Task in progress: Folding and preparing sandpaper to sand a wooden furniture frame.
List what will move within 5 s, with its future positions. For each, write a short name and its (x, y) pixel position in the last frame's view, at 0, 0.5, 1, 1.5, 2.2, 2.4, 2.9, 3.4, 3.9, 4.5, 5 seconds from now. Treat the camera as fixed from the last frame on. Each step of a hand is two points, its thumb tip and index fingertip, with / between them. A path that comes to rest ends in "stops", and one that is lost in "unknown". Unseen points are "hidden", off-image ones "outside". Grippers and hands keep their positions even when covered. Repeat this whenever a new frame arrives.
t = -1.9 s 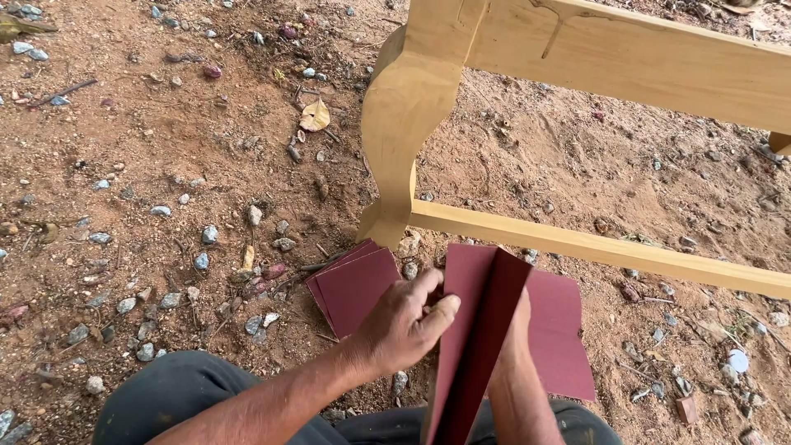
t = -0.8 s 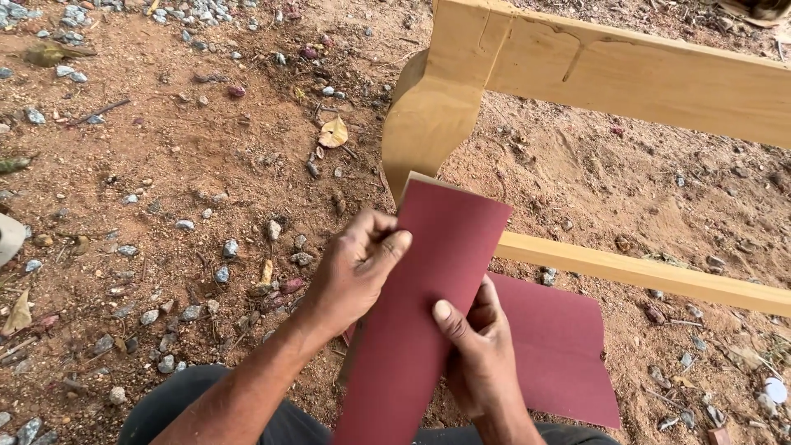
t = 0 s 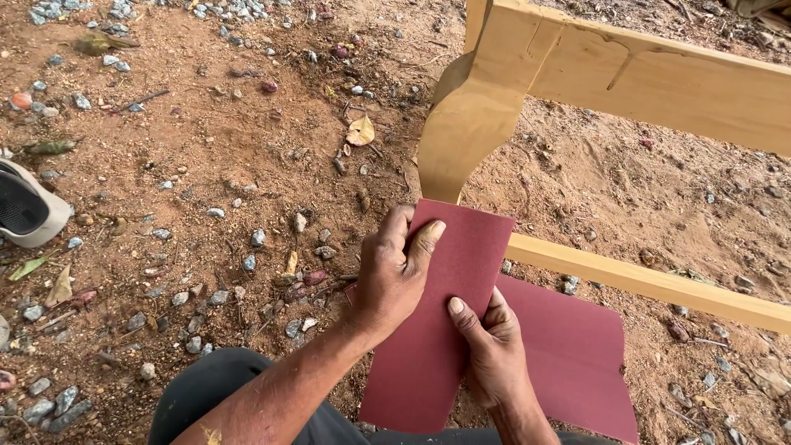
maroon sandpaper sheet: (435, 315) (437, 305) (465, 316) (462, 327) (452, 322) (449, 325) (453, 324) (435, 304) (405, 278) (403, 266) (442, 343)
left hand: (437, 226)/(431, 230) (418, 212)/(400, 197) (456, 283)/(448, 281) (452, 284)/(440, 287) (444, 285)/(425, 282) (455, 287)/(438, 286) (470, 276)/(455, 271) (419, 221)/(398, 231) (362, 183)/(349, 198) (362, 180)/(355, 198) (477, 267)/(450, 266)
right hand: (456, 304)/(456, 272) (479, 293)/(465, 290) (478, 300)/(471, 292) (472, 308)/(467, 299) (478, 304)/(470, 295) (464, 307)/(456, 293) (477, 296)/(469, 297) (494, 310)/(483, 304) (499, 308)/(487, 298) (524, 293)/(518, 278) (467, 293)/(467, 296)

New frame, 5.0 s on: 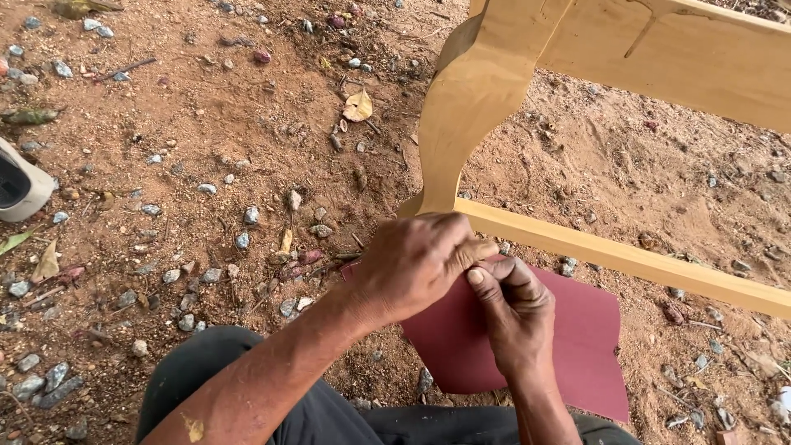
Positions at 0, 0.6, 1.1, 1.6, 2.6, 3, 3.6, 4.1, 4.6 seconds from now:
maroon sandpaper sheet: (447, 328) (447, 309) (452, 303) (461, 297) (405, 268) (405, 269) (402, 276) (417, 278) (433, 280)
left hand: (486, 251)/(458, 249) (452, 223)/(434, 237) (456, 252)/(460, 254) (466, 258)/(455, 256) (466, 261)/(458, 261) (474, 274)/(469, 270) (467, 264)/(452, 269) (452, 260)/(430, 257) (415, 243)/(389, 247)
right hand: (473, 276)/(473, 279) (480, 280)/(476, 277) (472, 282)/(475, 282) (482, 278)/(479, 272) (502, 287)/(497, 272) (489, 285)/(491, 275) (497, 279)/(502, 278) (523, 275)/(516, 273) (535, 269)/(534, 259)

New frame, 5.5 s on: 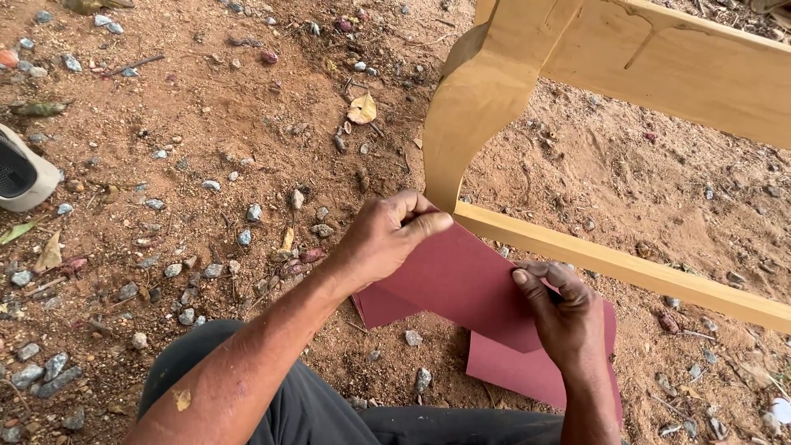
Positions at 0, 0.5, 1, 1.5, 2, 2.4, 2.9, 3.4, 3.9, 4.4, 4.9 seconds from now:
maroon sandpaper sheet: (460, 282) (455, 258) (449, 267) (464, 278) (483, 297) (471, 299) (471, 286) (463, 306) (448, 332) (462, 321) (468, 339)
left hand: (445, 226)/(432, 234) (421, 196)/(414, 220) (430, 195)/(423, 217) (414, 186)/(435, 222) (478, 297)/(460, 212) (478, 290)/(465, 211) (431, 219)/(467, 237) (463, 249)/(470, 257) (470, 247)/(469, 239) (468, 242)/(468, 235) (485, 257)/(472, 253)

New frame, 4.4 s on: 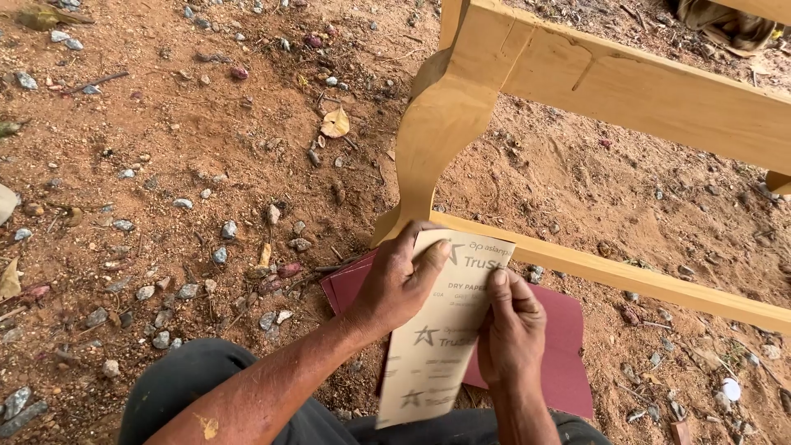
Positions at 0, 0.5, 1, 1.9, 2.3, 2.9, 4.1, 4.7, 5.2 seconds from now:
maroon sandpaper sheet: (442, 324) (448, 341) (439, 337) (412, 308) (417, 276) (534, 302) (458, 349) (435, 319) (417, 289)
left hand: (445, 247)/(445, 240) (462, 261)/(449, 258) (459, 261)/(445, 260) (401, 189)/(392, 196) (367, 162)/(360, 178) (543, 433)/(529, 418) (472, 284)/(459, 278) (418, 218)/(410, 229) (357, 177)/(356, 191)
right hand: (505, 279)/(490, 273) (469, 281)/(475, 272) (469, 278)/(478, 269) (473, 302)/(483, 296) (529, 346)/(536, 340) (564, 315)/(545, 315) (488, 287)/(502, 273) (479, 298)/(494, 291) (540, 348)/(549, 341)

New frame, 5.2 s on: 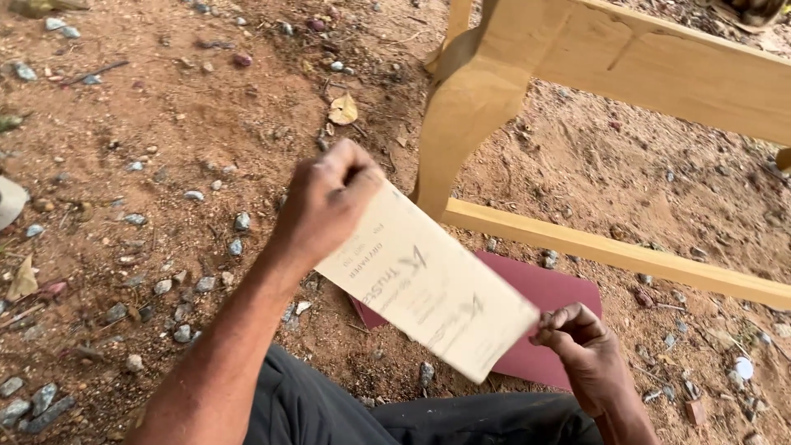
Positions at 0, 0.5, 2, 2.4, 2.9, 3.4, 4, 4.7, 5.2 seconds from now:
maroon sandpaper sheet: (426, 282) (512, 289) (513, 294) (477, 294) (493, 307) (497, 310) (480, 313) (448, 324) (460, 340)
left hand: (367, 170)/(366, 183) (438, 227)/(436, 240) (482, 281)/(474, 273) (475, 260)/(467, 272) (494, 272)/(484, 232) (472, 270)/(460, 265) (439, 223)/(430, 218) (462, 251)/(449, 196) (472, 303)/(468, 280)
right hand: (547, 337)/(556, 330) (545, 319)/(511, 304) (532, 325)/(544, 300) (525, 299)/(531, 278) (507, 287)/(507, 290) (543, 328)/(542, 320) (608, 357)/(604, 348) unknown

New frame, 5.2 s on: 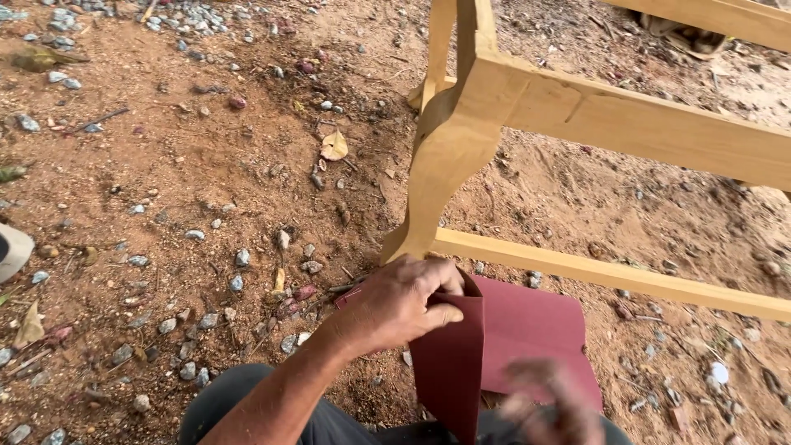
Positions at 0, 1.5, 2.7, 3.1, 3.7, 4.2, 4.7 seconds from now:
maroon sandpaper sheet: (447, 352) outside (405, 319) (397, 316) (419, 288) (410, 278) (420, 262)
maroon sandpaper half-sheet: hidden hidden (484, 349) (465, 330) (492, 318) (492, 302) (500, 285)
left hand: (457, 316)/(452, 295) (552, 375)/(533, 364) (419, 263)/(411, 272) (414, 260)/(400, 261) (409, 250)/(399, 267) (382, 240)/(389, 245) (426, 263)/(401, 255)
right hand: (540, 436)/(533, 410) (550, 371)/(547, 351) (506, 283)/(507, 278) (498, 303)/(477, 274) (524, 292)/(509, 291) (535, 286)/(526, 289) (513, 299)/(506, 291)

